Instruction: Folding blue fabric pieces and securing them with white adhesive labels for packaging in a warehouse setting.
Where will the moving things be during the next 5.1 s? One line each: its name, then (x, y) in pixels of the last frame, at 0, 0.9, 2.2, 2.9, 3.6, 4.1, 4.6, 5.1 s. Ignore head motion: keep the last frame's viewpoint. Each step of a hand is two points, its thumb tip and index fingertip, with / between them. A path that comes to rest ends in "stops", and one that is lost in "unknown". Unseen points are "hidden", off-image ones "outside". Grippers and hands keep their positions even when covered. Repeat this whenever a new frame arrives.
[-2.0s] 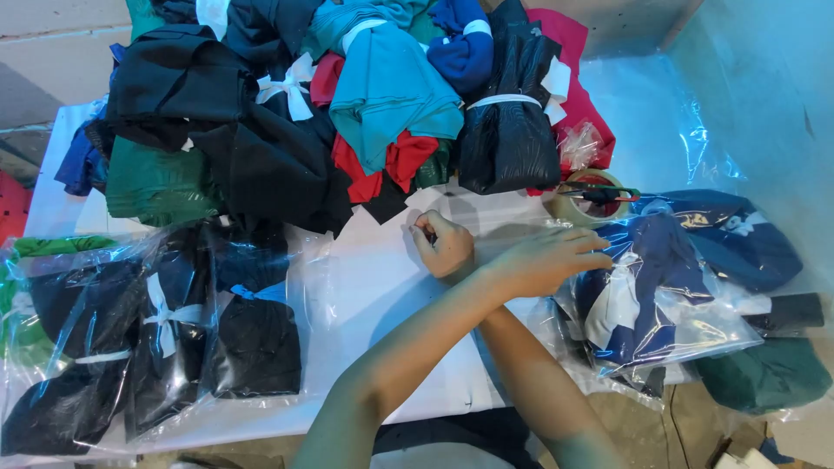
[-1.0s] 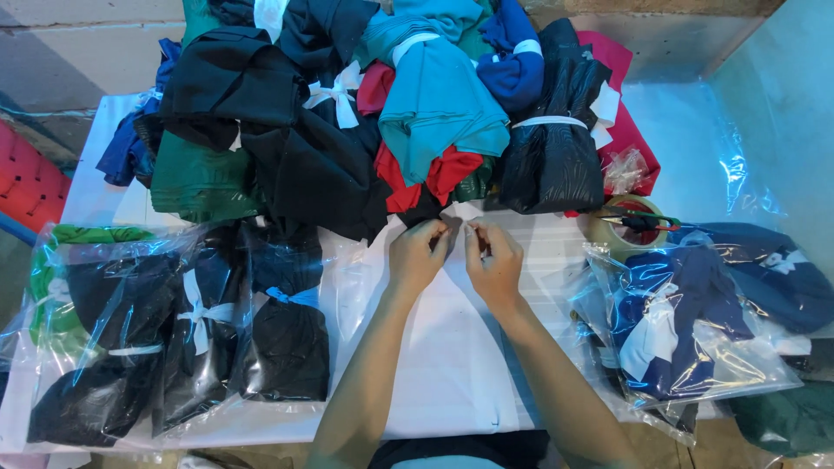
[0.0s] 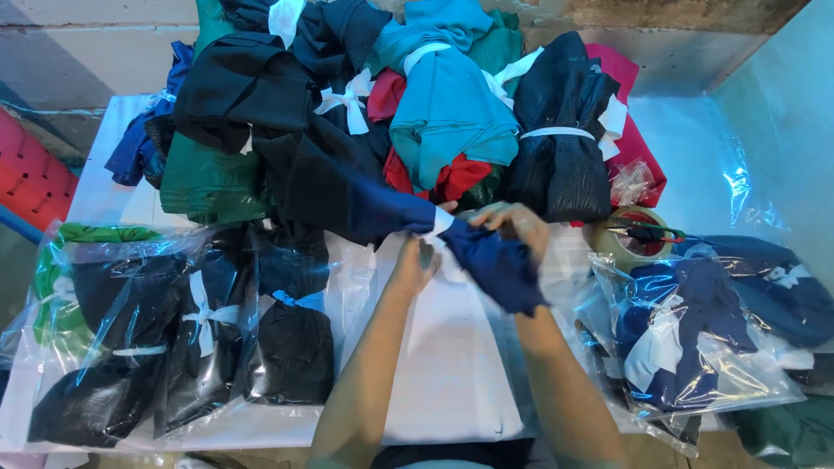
navy blue fabric bundle: (456, 238) (449, 242) (455, 255) (448, 252) (456, 265) (464, 268) stops
white tie strip: (440, 227) (454, 236) (452, 239) (443, 244) (445, 242) (474, 221) stops
left hand: (428, 215)/(436, 218) (450, 227)/(437, 230) (440, 233)/(450, 218) (440, 226)/(448, 219) (419, 217)/(435, 220) (456, 239)/(460, 236) (453, 239)/(453, 236) (453, 236)/(451, 240)
right hand: (514, 210)/(490, 225) (467, 222)/(451, 214) (472, 228)/(467, 247) (458, 241)/(450, 251) (466, 228)/(458, 230) (485, 220)/(477, 229) (474, 220)/(469, 233) (467, 232)/(464, 232)

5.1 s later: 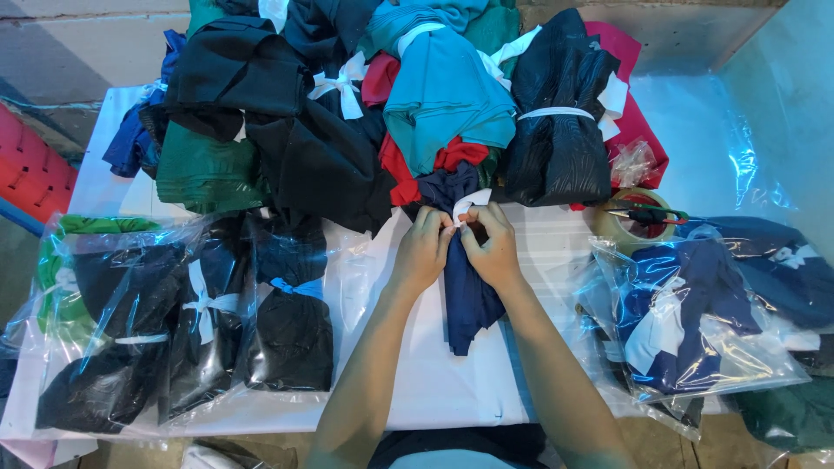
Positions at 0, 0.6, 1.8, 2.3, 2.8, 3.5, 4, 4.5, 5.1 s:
navy blue fabric bundle: (464, 257) (464, 256) (425, 254) (425, 251) (435, 255) (432, 253) (441, 251) stops
white tie strip: (467, 207) (457, 215) (535, 223) (555, 248) stops
left hand: (450, 224)/(448, 228) (435, 212)/(431, 208) (405, 220)/(404, 194) (398, 225)/(404, 205) (442, 208)/(425, 185) (401, 206)/(398, 195) (415, 207)/(422, 185) (384, 213)/(392, 198) (381, 213)/(384, 197)
right hand: (465, 221)/(462, 220) (479, 213)/(477, 221) (569, 221)/(567, 212) (459, 230)/(452, 212) (453, 220)/(459, 215) (450, 229)/(458, 209) (470, 220)/(473, 200) (488, 211)/(490, 191) (495, 212)/(497, 197)

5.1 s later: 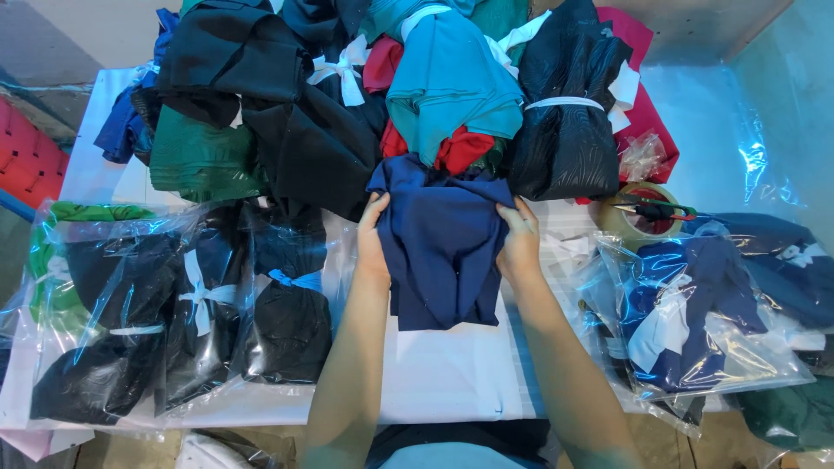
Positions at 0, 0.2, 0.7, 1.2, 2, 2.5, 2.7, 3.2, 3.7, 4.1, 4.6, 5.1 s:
navy blue fabric bundle: (442, 242) (441, 239) (447, 260) (451, 259) (472, 289) (474, 286) (477, 284) (473, 288) (470, 294) (465, 289) (464, 264) (467, 269)
left hand: (381, 203)/(385, 187) (380, 201)/(369, 189) (474, 227)/(477, 190) (450, 197)/(436, 197) (437, 218)/(440, 201) (427, 213)/(430, 207) (430, 213)/(431, 203) (448, 229)/(461, 201) (439, 237)/(446, 223) (424, 216)/(429, 207) (421, 198)/(428, 202) (428, 228)/(432, 209)
right hand: (498, 204)/(501, 189) (503, 201)/(504, 194) (473, 224)/(458, 216) (480, 245)/(473, 241) (523, 221)/(513, 209) (430, 289)/(435, 283) (434, 270)/(438, 270) (494, 229)/(490, 215) (496, 228)/(479, 218) (496, 239)/(486, 216) (527, 202)/(523, 224) (510, 234)/(511, 216)

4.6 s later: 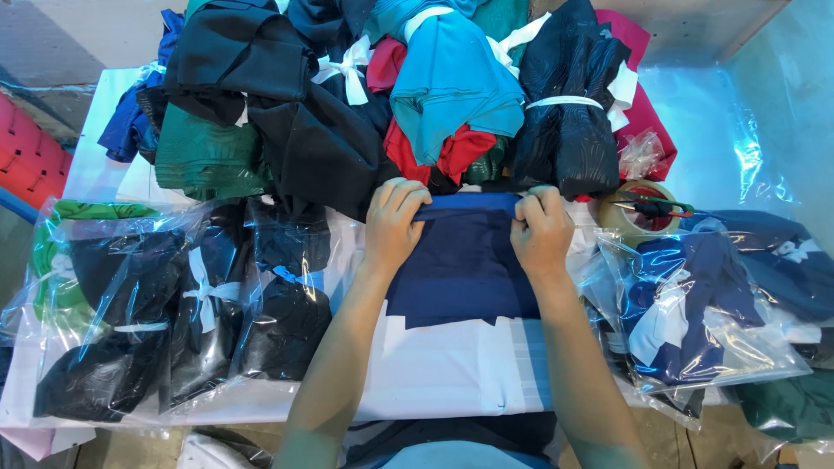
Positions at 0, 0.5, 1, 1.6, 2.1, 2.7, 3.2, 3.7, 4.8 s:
navy blue fabric bundle: (467, 261) (469, 266) (466, 240) (477, 239) stops
left hand: (423, 196)/(431, 199) (431, 226)/(434, 207) (418, 226)/(427, 219) (416, 213)/(425, 201) (416, 206)/(424, 207) (435, 240)/(445, 203) (413, 189)/(418, 179) (425, 197)/(419, 199) (423, 206)/(427, 209)
right hand: (527, 200)/(524, 221) (511, 231)/(512, 214) (522, 212)/(519, 221) (439, 266)/(439, 267) (437, 264)/(438, 266) (458, 205)/(454, 209) (461, 206)/(460, 203) (469, 200)/(465, 203) (444, 228)/(448, 212)

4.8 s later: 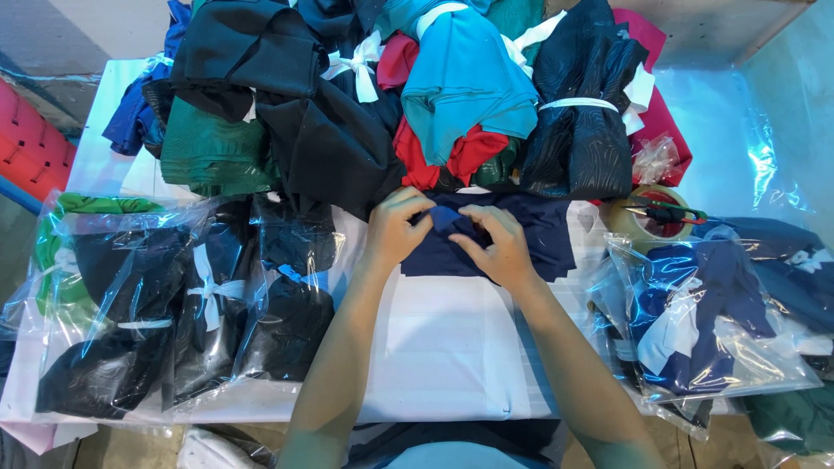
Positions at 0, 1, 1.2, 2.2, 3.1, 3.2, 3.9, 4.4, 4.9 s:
left hand: (433, 206)/(437, 208) (420, 197)/(435, 208) (427, 202)/(438, 193) (431, 200)/(436, 201) (429, 198)/(428, 196) (429, 195)/(424, 194) (428, 193)/(422, 192) (440, 201)/(436, 207) (427, 194)/(427, 211)
right hand: (453, 229)/(458, 213) (489, 202)/(486, 190) (462, 216)/(456, 211) (441, 238)/(438, 240) (505, 198)/(503, 193) (499, 197)/(499, 197) (489, 208)/(502, 194) (466, 216)/(469, 207) (442, 241)/(446, 247)

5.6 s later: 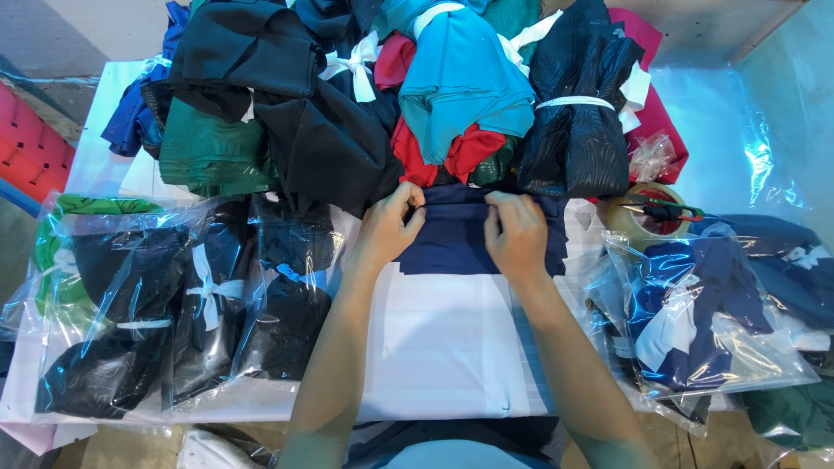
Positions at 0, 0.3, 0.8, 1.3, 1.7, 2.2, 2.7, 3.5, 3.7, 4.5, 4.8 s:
left hand: (420, 210)/(423, 205) (418, 202)/(429, 216) (419, 199)/(438, 198) (432, 207)/(438, 196) (430, 205)/(438, 194) (431, 204)/(439, 201) (428, 203)/(444, 211) (436, 210)/(442, 207) (449, 244)/(441, 226) (415, 193)/(430, 187) (415, 197)/(429, 209)
right hand: (493, 202)/(486, 202) (477, 221)/(467, 229) (485, 218)/(496, 193) (460, 222)/(479, 204) (525, 204)/(511, 196) (486, 206)/(475, 205) (482, 203)/(483, 198) (443, 242)/(442, 244) (451, 226)/(448, 227) (529, 202)/(526, 188) (529, 203)/(531, 206)

